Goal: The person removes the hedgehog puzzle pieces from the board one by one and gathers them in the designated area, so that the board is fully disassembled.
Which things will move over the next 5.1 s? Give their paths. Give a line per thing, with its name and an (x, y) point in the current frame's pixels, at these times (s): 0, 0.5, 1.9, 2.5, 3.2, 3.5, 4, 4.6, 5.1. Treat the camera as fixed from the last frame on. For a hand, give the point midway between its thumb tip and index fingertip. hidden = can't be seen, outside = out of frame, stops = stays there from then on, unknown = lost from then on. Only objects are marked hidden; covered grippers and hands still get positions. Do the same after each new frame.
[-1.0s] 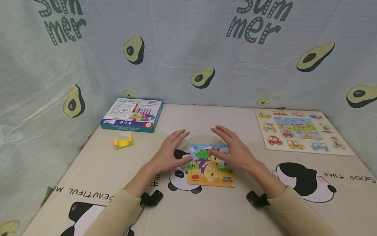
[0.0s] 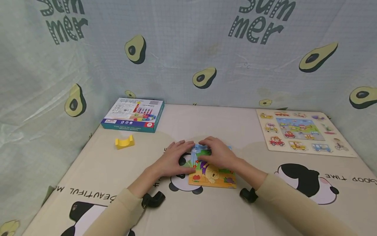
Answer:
hedgehog puzzle board: (212, 165) (212, 165) (212, 165) (212, 165) (212, 165) (212, 165) (206, 165) (201, 165) (200, 166)
sky and green leaf puzzle piece: (200, 151) (200, 151) (200, 150) (200, 149) (201, 148) (207, 145) (214, 141) (227, 140) (229, 143)
right hand: (196, 151) (194, 154) (194, 151) (195, 148) (197, 144) (203, 141) (211, 137) (224, 137) (226, 140)

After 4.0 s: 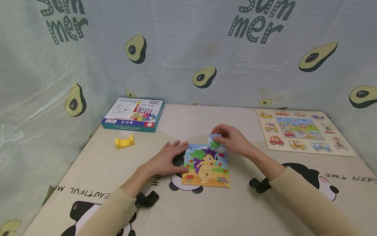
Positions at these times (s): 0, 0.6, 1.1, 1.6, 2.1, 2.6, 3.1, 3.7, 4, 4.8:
sky and green leaf puzzle piece: (214, 141) (227, 139) (229, 143) stops
right hand: (211, 137) (224, 136) (226, 140) (225, 140) (225, 142) (224, 146) (224, 146) (224, 141) (219, 140) (200, 148)

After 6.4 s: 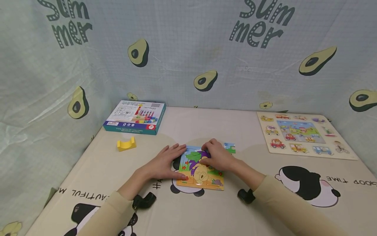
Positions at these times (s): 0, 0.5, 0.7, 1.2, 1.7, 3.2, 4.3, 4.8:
purple hedgehog spines puzzle piece: (201, 154) (201, 154) (201, 154) (201, 153) (202, 153) (223, 141) (240, 145) (243, 147)
right hand: (198, 156) (198, 155) (198, 154) (197, 153) (198, 151) (222, 137) (240, 141) (241, 144)

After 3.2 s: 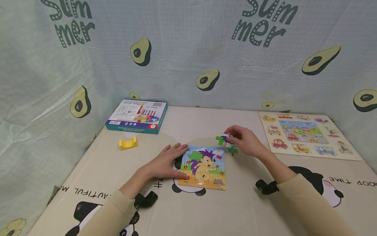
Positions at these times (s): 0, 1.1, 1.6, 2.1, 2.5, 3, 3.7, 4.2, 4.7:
purple hedgehog spines puzzle piece: (225, 140) (242, 144) (245, 147) stops
right hand: (224, 137) (242, 141) (243, 143) (243, 146) (242, 148) (242, 149) (244, 138) (230, 140) (217, 148)

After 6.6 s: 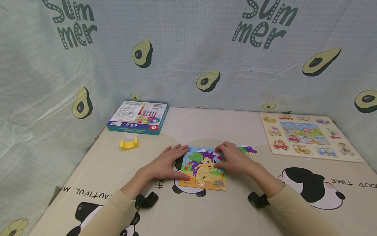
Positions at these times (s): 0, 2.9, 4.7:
pink butterfly puzzle piece: (217, 157) (234, 153) (264, 150)
right hand: (212, 159) (230, 149) (259, 146)

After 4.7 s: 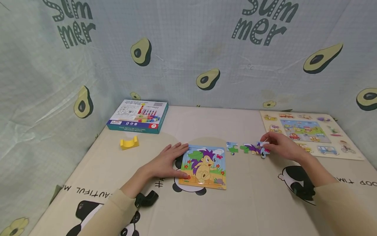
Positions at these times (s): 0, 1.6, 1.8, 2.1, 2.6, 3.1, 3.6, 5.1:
right hand: (259, 145) (261, 147) (263, 144) (261, 140) (251, 137) (240, 138) (225, 141) (190, 159)

